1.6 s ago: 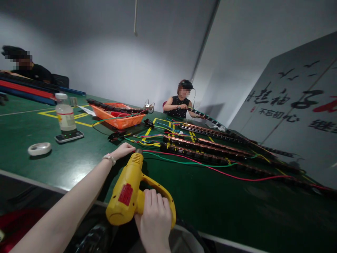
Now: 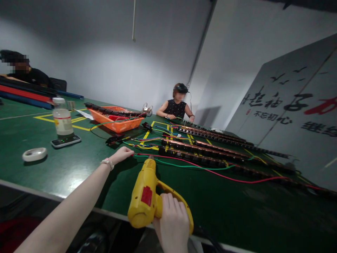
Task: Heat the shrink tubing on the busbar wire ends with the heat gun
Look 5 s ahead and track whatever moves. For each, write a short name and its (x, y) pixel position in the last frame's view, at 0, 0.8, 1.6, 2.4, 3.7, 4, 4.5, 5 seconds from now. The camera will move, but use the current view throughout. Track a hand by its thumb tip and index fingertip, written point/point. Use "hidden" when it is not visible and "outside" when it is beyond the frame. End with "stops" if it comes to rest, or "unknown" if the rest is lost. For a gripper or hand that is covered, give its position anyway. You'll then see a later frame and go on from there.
yellow heat gun: (148, 195) (131, 196) (163, 195) (130, 194) (165, 196) (170, 198) (147, 193) (126, 192)
right hand: (162, 212)/(160, 198) (146, 211)/(145, 200) (175, 212)/(173, 199) (135, 212)/(142, 194) (178, 213)/(176, 201) (184, 213)/(181, 202) (160, 213)/(160, 198) (132, 215)/(139, 197)

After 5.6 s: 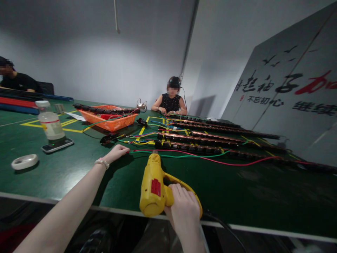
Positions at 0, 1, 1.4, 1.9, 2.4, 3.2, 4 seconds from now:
yellow heat gun: (157, 186) (126, 189) (120, 192) (139, 190) (174, 188) (133, 190) (152, 192)
right hand: (169, 199)/(168, 190) (135, 207)/(141, 189) (129, 209)/(136, 194) (152, 205)/(153, 195) (188, 202)/(185, 193) (143, 208)/(146, 193) (166, 201)/(165, 194)

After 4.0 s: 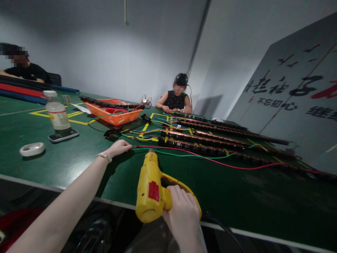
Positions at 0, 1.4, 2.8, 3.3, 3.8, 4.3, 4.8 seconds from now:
yellow heat gun: (154, 188) (128, 180) (180, 186) (166, 186) (134, 185) (122, 183) (133, 182)
left hand: (133, 146)/(126, 153) (134, 145)/(129, 152) (134, 145)/(126, 151) (134, 144)/(128, 151) (135, 140)/(128, 147) (135, 141)/(128, 148) (133, 142)/(125, 148)
right hand: (168, 199)/(167, 192) (137, 195)/(141, 183) (192, 200)/(191, 190) (178, 202)/(177, 190) (144, 201)/(148, 187) (131, 199)/(137, 185) (145, 197)/(148, 187)

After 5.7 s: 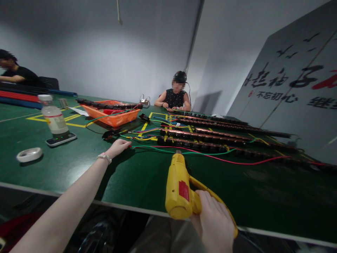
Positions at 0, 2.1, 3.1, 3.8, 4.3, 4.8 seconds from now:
yellow heat gun: (182, 188) (168, 189) (136, 193) (138, 174) (139, 175) (163, 176)
right hand: (196, 206)/(195, 195) (184, 204)/(182, 193) (154, 208)/(152, 192) (147, 188)/(149, 179) (135, 201)/(151, 179) (162, 199)/(175, 182)

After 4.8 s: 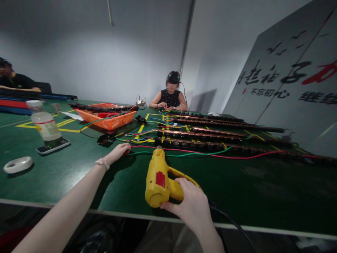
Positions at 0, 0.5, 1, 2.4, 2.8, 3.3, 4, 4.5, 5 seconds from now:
yellow heat gun: (161, 179) (171, 180) hidden (164, 181) (163, 181) (132, 186) (139, 187) (157, 186) (157, 188)
right hand: (161, 204)/(173, 185) (183, 191)/(188, 189) unknown

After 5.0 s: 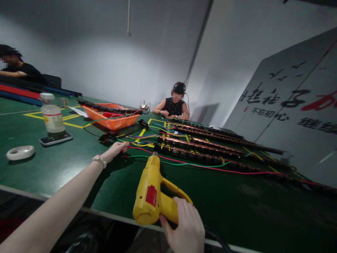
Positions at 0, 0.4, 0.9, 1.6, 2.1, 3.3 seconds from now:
yellow heat gun: (152, 193) (144, 191) (116, 189) (151, 188) (151, 188) (144, 187)
right hand: (161, 214)/(174, 199) (151, 212)/(165, 198) (125, 212)/(140, 194) (160, 209)/(173, 197) (157, 209)/(171, 198) (155, 206)/(167, 195)

